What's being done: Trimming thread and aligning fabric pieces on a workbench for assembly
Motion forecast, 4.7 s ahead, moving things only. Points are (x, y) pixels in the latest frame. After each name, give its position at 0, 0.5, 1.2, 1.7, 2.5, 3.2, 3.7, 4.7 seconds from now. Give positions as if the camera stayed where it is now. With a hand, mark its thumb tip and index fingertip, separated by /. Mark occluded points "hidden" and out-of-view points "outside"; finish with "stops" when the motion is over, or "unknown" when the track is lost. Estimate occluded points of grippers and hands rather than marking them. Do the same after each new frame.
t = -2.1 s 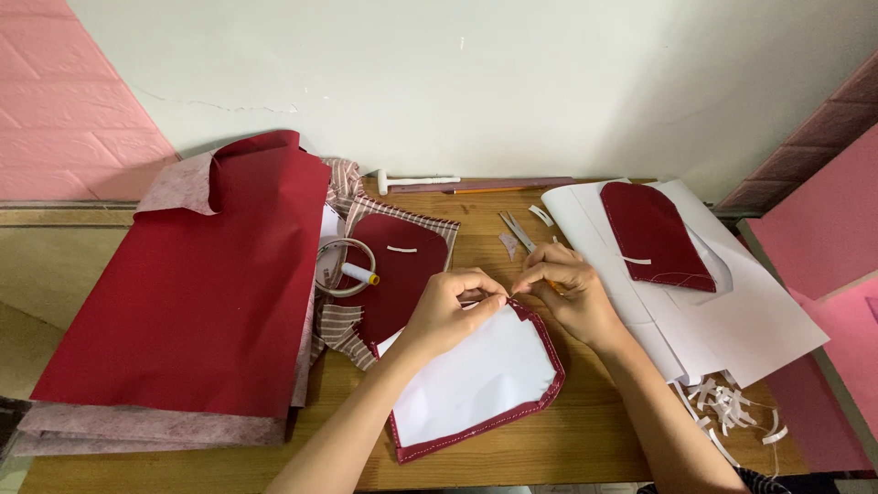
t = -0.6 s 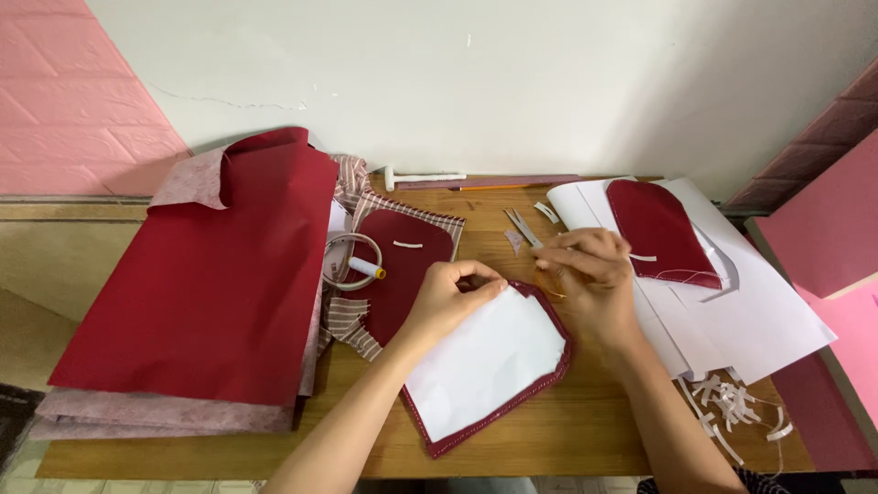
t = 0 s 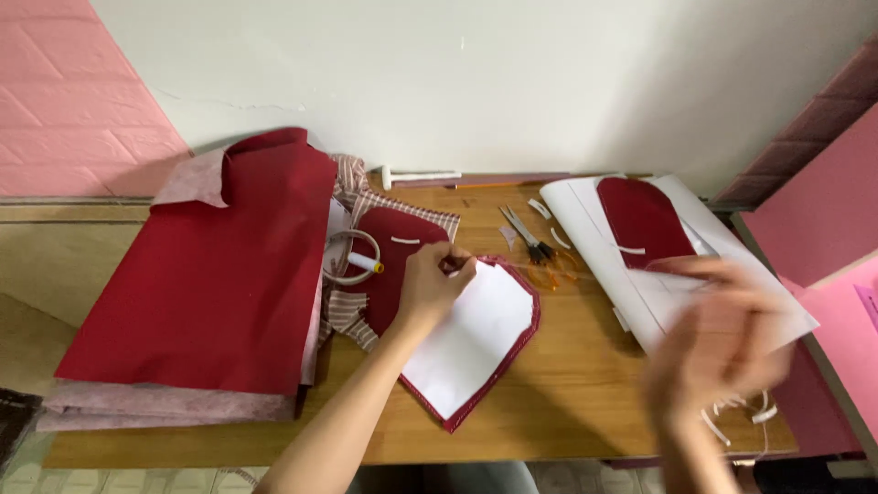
white panel with stitched dark red border: (466, 338) (463, 337) (464, 336) (467, 330) (473, 329) (472, 331) (476, 333) (491, 343)
sewing needle with white thread: (631, 269) (556, 264) (486, 259) (502, 248) (488, 256) (490, 256) (496, 260) (495, 266)
left hand: (473, 262)/(473, 271) (466, 261)/(463, 260) (466, 260)/(470, 265) (476, 256)/(473, 254) (481, 261)/(480, 251) (488, 263)/(485, 258) (491, 265)/(487, 261) (484, 268)/(485, 267)
right hand: (704, 296)/(716, 313) outside (497, 258)/(492, 258) (514, 252)/(509, 248) (497, 262)/(494, 258) (500, 266)/(494, 261) (504, 266)/(498, 264) (501, 268)/(504, 283)

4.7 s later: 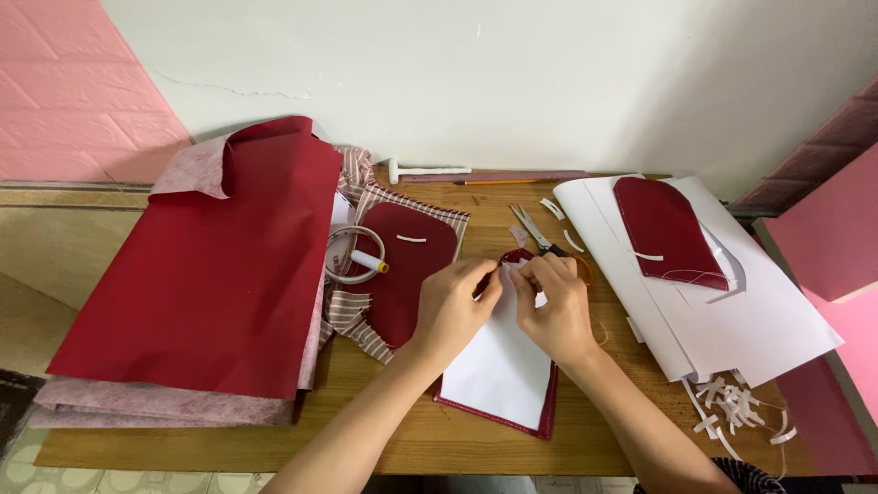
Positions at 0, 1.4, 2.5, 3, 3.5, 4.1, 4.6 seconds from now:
white panel with stitched dark red border: (501, 350) (464, 302) (476, 357) stops
left hand: (496, 270)/(497, 269) (451, 238)/(451, 231) (506, 292)/(510, 286) (502, 286)/(507, 282) stops
right hand: (514, 271)/(516, 287) (481, 315)/(474, 301) (529, 264)/(526, 272) outside/(876, 235) (776, 227)/(805, 220) (519, 275)/(515, 273) (524, 275)/(516, 276)

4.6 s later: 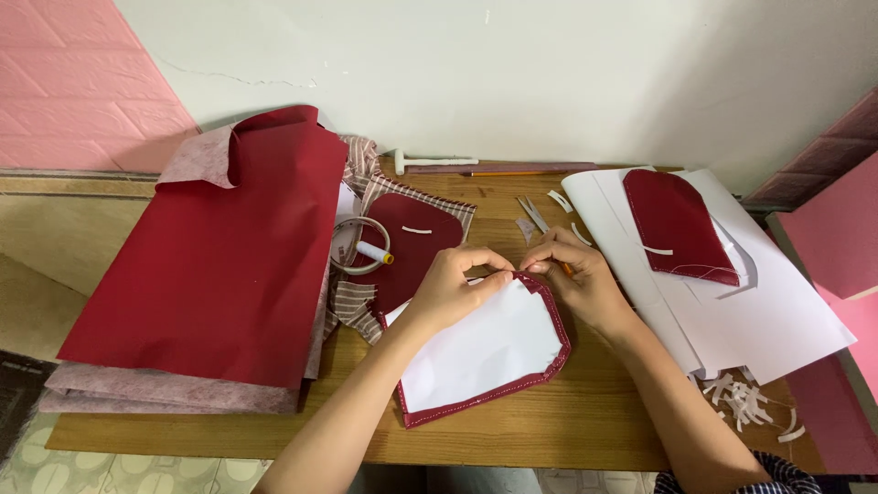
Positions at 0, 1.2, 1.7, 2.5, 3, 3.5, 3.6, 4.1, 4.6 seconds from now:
white panel with stitched dark red border: (475, 346) (475, 351) (488, 352) (487, 348) (484, 341) (490, 332) (494, 336) (487, 324) (489, 329)
sewing needle with white thread: (517, 272) (523, 281) (521, 272) (535, 246) (647, 290) (572, 268) (561, 264) (512, 249) (513, 251)
left hand: (508, 277)/(513, 271) (511, 287)/(516, 279) (515, 281)/(518, 277) (515, 279)/(511, 274) (498, 264)/(495, 268) (493, 254)/(491, 255) (498, 255)/(493, 259) (486, 243)/(492, 246) (492, 257)/(491, 249)
right hand: (528, 268)/(520, 268) (529, 273)/(527, 278) (526, 269)/(524, 276) (535, 263)/(532, 253) (618, 311)/(613, 313) unknown

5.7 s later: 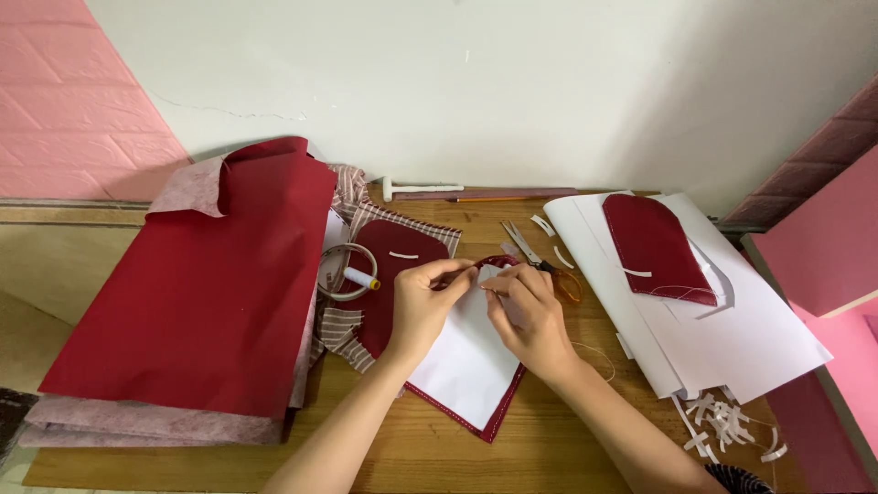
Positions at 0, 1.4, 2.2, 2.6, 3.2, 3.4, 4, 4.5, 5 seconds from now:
white panel with stitched dark red border: (469, 349) (480, 355) (479, 358) (475, 347) (462, 366) (460, 370) (461, 378) (457, 368) (461, 367)
sewing needle with white thread: (481, 285) (491, 278) (494, 284) (530, 269) (583, 247) (832, 266) (648, 275) (498, 282) (499, 287)
left hand: (476, 272)/(477, 262) (484, 285)/(484, 277) (483, 281)/(486, 272) (475, 275)/(480, 268) (491, 300)/(494, 299) (493, 301)/(493, 302) (495, 308)/(500, 304) (489, 298)/(494, 293) (485, 297)/(492, 292)
right hand: (493, 293)/(484, 290) (499, 284)/(495, 280) (498, 291)/(499, 301) (532, 262)/(520, 269) (612, 253)/(593, 251) (867, 269)/(841, 266) (838, 236)/(846, 224) (503, 278)/(500, 279) (507, 281)/(500, 286)

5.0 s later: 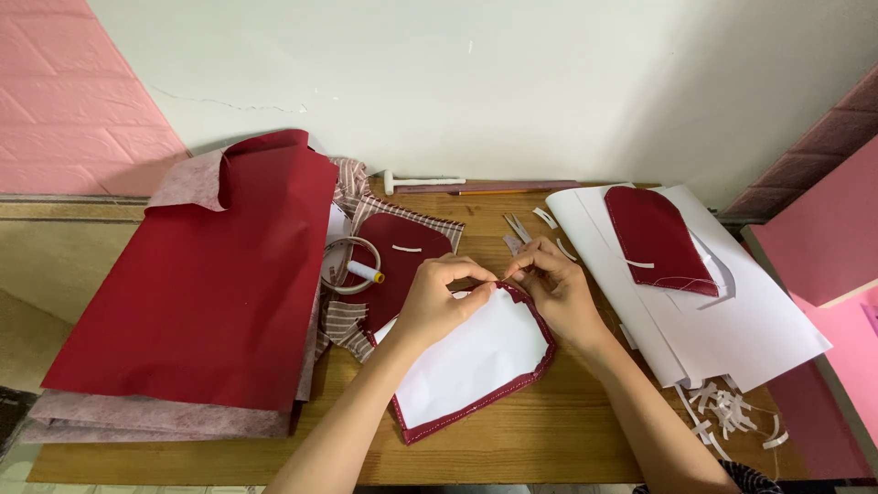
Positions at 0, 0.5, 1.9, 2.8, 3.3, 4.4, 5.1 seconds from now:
white panel with stitched dark red border: (466, 358) (468, 366) (461, 353) (465, 334) (463, 329) (466, 343) (467, 342)
sewing needle with white thread: (503, 279) (506, 292) (503, 306) hidden hidden (476, 261) (478, 262)
left hand: (490, 289)/(497, 284) (498, 297)/(504, 294) (484, 277)/(484, 279) (460, 259)/(458, 256) (453, 258)/(455, 250) (467, 265)/(466, 255) (471, 264)/(470, 254)
right hand: (511, 272)/(505, 277) (509, 285)/(510, 290) (506, 306)/(509, 305) (826, 278)/(782, 259) (611, 230)/(599, 218) (484, 271)/(479, 263) (487, 271)/(480, 263)

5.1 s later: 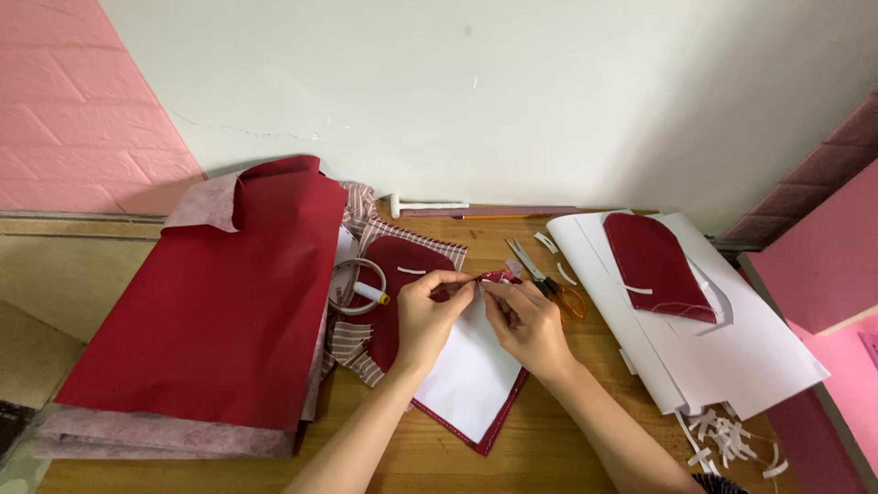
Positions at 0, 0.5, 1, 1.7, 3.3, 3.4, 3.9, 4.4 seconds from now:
white panel with stitched dark red border: (469, 364) (472, 363) (492, 347) (485, 350) (456, 361) (459, 367) (464, 377) (463, 378)
left hand: (474, 287)/(474, 278) (475, 287)/(479, 283) (475, 287)/(473, 283) (477, 288)/(477, 285) (496, 312)/(501, 310) (495, 318)/(503, 311) (473, 332)/(475, 323) (472, 331)/(477, 327)
right hand: (490, 295)/(483, 287) (490, 294)/(486, 286) (488, 286)/(487, 286) (510, 278)/(504, 289) (825, 293)/(827, 282) (735, 298)/(738, 282) (487, 324)/(496, 327) (498, 324)/(489, 314)

